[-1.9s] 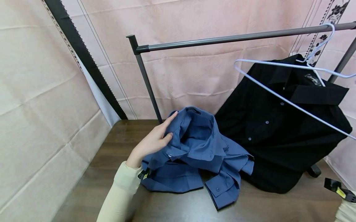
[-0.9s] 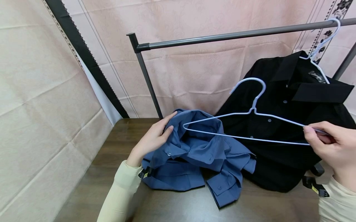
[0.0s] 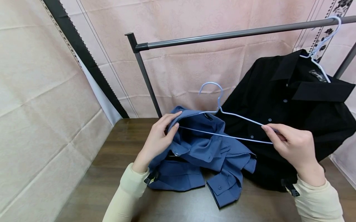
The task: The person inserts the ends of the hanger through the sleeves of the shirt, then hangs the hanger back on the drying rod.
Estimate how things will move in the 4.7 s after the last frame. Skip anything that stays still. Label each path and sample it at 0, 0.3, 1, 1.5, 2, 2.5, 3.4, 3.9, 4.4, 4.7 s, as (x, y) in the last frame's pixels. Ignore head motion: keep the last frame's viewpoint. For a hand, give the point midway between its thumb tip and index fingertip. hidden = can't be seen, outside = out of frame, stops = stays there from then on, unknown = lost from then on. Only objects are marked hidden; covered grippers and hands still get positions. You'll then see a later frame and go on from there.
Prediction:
blue collared shirt: (199, 154) (198, 153) (196, 152) (196, 152) (190, 154) (190, 154) (193, 158) (191, 157) (184, 155) (187, 152)
light blue wire hanger: (220, 120) (222, 119) (225, 120) (234, 118) (238, 119) (236, 118) (210, 129) (200, 131) (208, 126) (211, 124)
left hand: (179, 118) (182, 118) (166, 115) (154, 122) (139, 124) (136, 125) (176, 131) (183, 130) (187, 118) (157, 107)
right hand: (265, 129) (262, 131) (259, 134) (263, 133) (263, 132) (257, 132) (244, 134) (234, 138) (229, 142) (232, 139)

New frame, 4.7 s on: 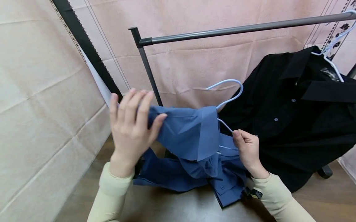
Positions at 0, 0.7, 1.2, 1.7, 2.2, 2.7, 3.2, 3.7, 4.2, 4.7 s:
blue collared shirt: (189, 152) (189, 152) (187, 154) (188, 157) (187, 156) (185, 154) (183, 152) (182, 150) (180, 148) (179, 146)
light blue wire hanger: (214, 122) (210, 124) (198, 127) (186, 133) (176, 125) (169, 122) (163, 120) (155, 116) (156, 119) (156, 115)
left hand: (159, 104) (164, 110) (180, 119) (185, 136) (172, 128) (166, 125) (159, 123) (150, 119) stops
right hand: (236, 139) (236, 139) (228, 140) (220, 143) (218, 134) (208, 139) (205, 143) (216, 136) (225, 131) (224, 132)

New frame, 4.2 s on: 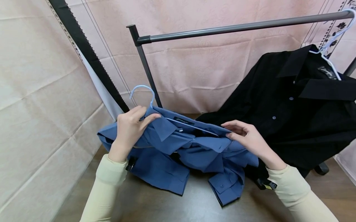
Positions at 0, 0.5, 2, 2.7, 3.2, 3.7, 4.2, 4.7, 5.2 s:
blue collared shirt: (179, 147) (179, 145) (187, 151) (190, 147) (188, 149) (189, 150) (191, 152) (191, 152) (188, 150)
light blue wire hanger: (155, 118) (154, 115) (183, 127) (200, 124) (200, 126) (204, 126) (210, 130) (212, 130) (205, 126)
left hand: (149, 121) (149, 119) (176, 135) (154, 120) (141, 135) (142, 135) (143, 139) (140, 141) (133, 139)
right hand: (224, 130) (224, 130) (211, 139) (224, 133) (228, 134) (226, 139) (228, 138) (231, 138) (232, 135)

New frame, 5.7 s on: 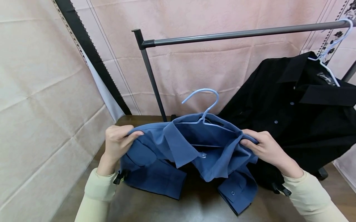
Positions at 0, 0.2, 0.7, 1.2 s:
blue collared shirt: (188, 152) (188, 152) (189, 152) (195, 129)
light blue wire hanger: (201, 127) (202, 127) (202, 125) (219, 89)
left hand: (133, 139) (134, 138) (134, 137) (135, 118)
right hand: (237, 139) (240, 141) (242, 136) (256, 113)

